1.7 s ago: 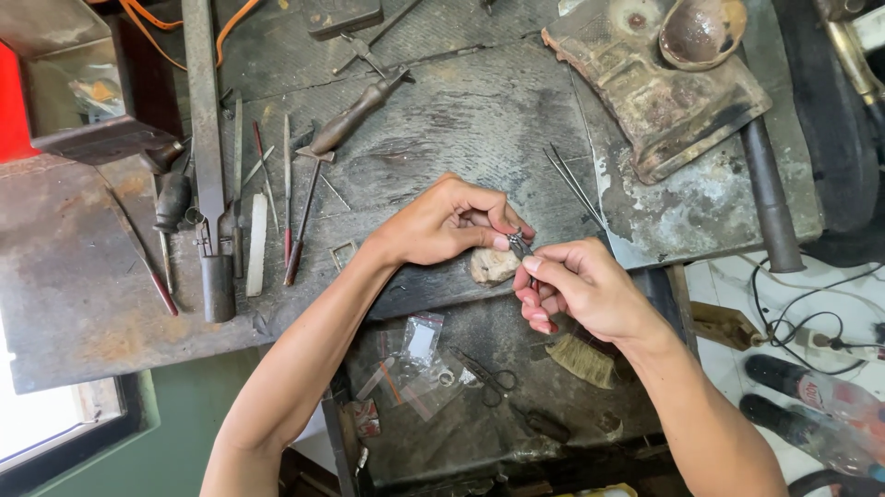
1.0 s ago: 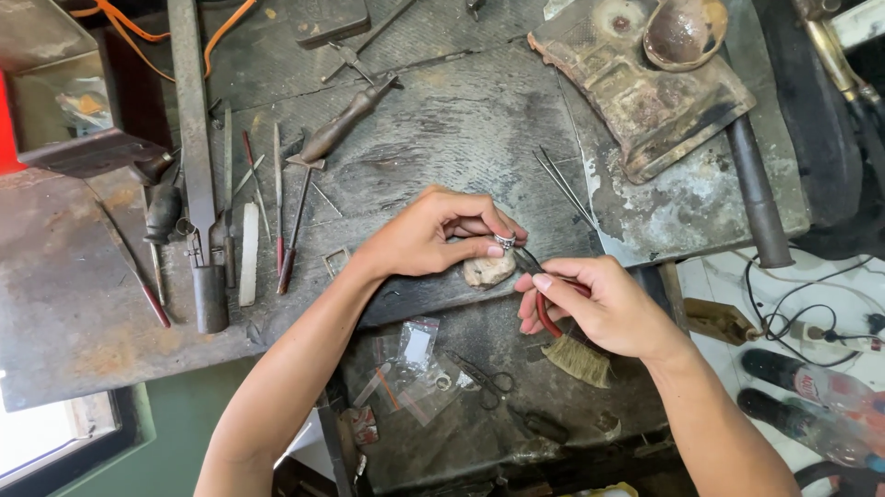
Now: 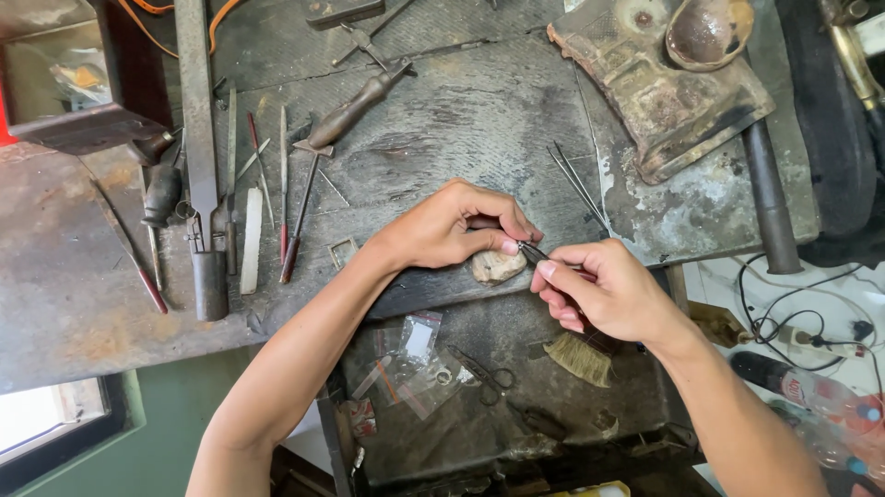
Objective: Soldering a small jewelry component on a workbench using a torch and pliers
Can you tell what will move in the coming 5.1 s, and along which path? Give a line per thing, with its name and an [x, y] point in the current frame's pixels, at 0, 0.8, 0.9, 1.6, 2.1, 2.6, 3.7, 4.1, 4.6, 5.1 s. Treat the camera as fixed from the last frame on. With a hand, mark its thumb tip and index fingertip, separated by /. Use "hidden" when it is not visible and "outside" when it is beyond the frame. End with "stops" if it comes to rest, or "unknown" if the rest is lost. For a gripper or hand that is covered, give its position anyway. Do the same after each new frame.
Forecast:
silver ring: [519, 244] [525, 243] [531, 250] [532, 258] [530, 258] [526, 263] [524, 265] [480, 331] [489, 351] [497, 339]
red-handled pliers: [553, 273] [572, 275] [576, 278] [584, 272] [580, 270] [572, 273] [565, 225] [558, 230] stops
left hand: [522, 254]/[528, 245] [524, 249]/[539, 240] [529, 248]/[545, 244] [540, 278]/[539, 261] [535, 274]/[535, 262] [531, 275]/[531, 267] [542, 288]/[548, 255] [456, 315]/[486, 285] [449, 325]/[490, 296] [500, 348]/[492, 282]
right hand: [542, 271]/[548, 305] [563, 272]/[555, 306] [565, 277]/[561, 311] [568, 280]/[584, 311] [567, 277]/[589, 310] [566, 278]/[577, 308] [569, 237]/[566, 212] [534, 276]/[539, 242] [497, 355]/[498, 315] [513, 339]/[509, 325]

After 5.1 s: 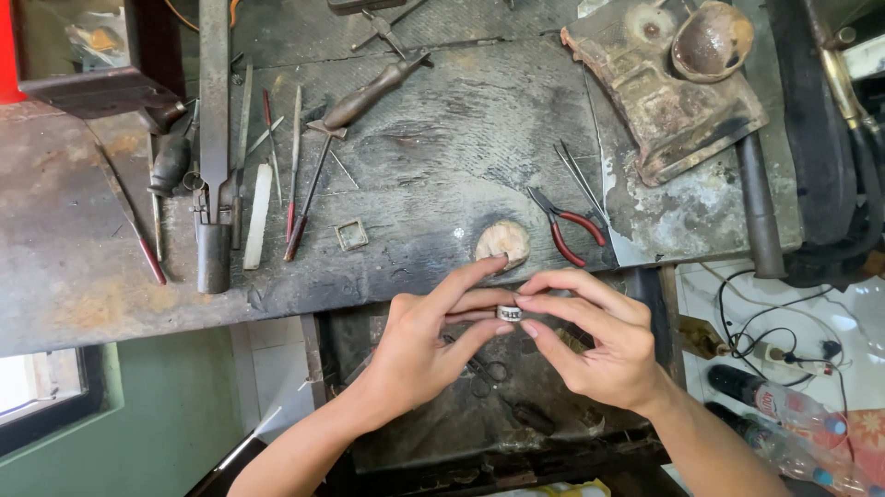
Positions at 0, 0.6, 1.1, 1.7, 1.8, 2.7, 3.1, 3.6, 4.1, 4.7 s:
silver ring: [509, 313] [664, 164] [680, 123] stops
brass gas torch: [834, 66] [834, 66] [834, 66] [840, 47] outside [781, 265] [777, 249] [780, 262] [746, 280] [749, 278]
blue lighter: [636, 326] [636, 326] [636, 326] [636, 326] [636, 326] [636, 326] [631, 336] [845, 442] [811, 251] hidden
left hand: [507, 326]/[505, 261] [502, 336]/[499, 286] [488, 347]/[489, 314] [513, 384]/[517, 347] [559, 410]/[567, 367] [772, 350]/[808, 314] [767, 353]/[765, 298] [754, 364]/[767, 336] [740, 373]/[740, 380] [740, 370]/[740, 386]
right hand: [521, 317]/[519, 303] [671, 172]/[672, 165] [685, 132]/[693, 118] [850, 82]/[874, 97] outside [566, 434]/[570, 433] [607, 413]/[619, 407] [848, 455]/outside [804, 260]/[816, 228] [746, 196]/[755, 190]

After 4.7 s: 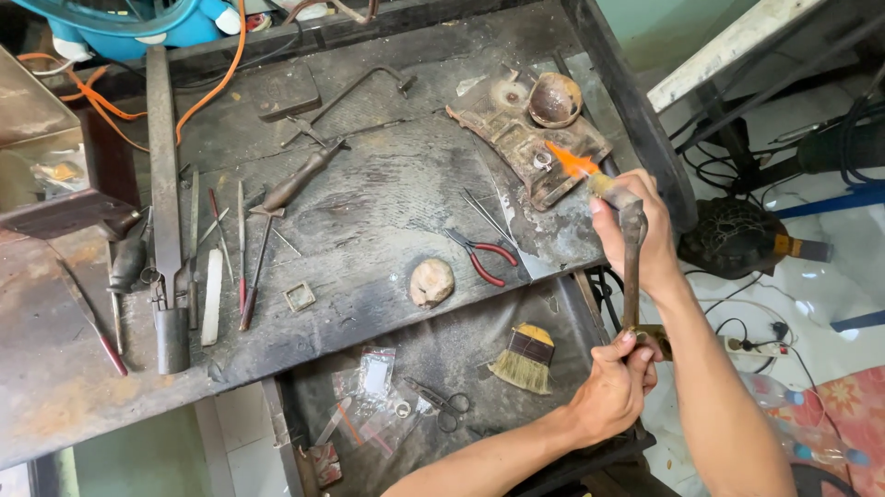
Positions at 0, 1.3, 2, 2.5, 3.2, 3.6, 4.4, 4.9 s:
brass gas torch: [632, 269] [608, 257] [609, 244] stops
left hand: [645, 347]/[650, 361] [636, 352]/[620, 322] [469, 331]/[466, 320] [368, 277]/[370, 277] [387, 283]/[388, 274] [390, 286]/[394, 281] [385, 292]/[388, 290] [386, 290]/[395, 281]
right hand: [597, 205]/[606, 200] [618, 334]/[625, 310] [623, 306]/[632, 300] stops

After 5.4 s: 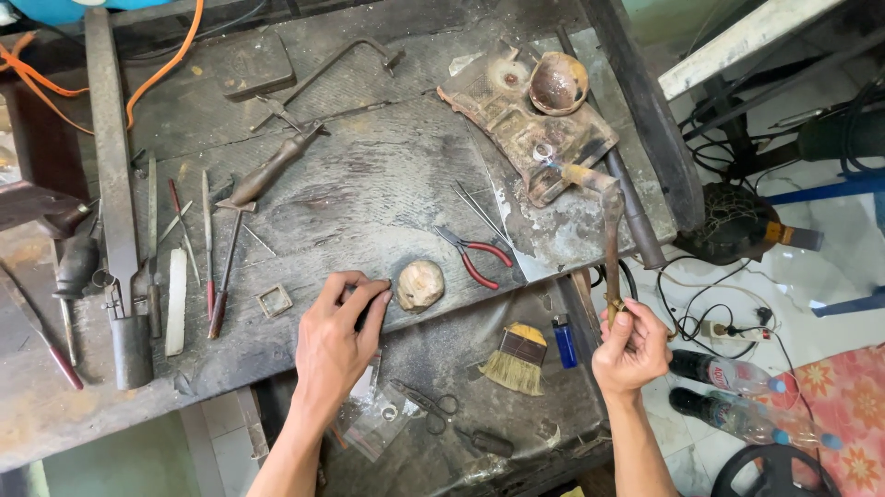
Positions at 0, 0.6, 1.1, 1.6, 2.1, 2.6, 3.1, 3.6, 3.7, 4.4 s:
left hand: [384, 293]/[387, 288] [375, 287]/[379, 285] [371, 285]/[363, 307] [379, 289]/[374, 287] stops

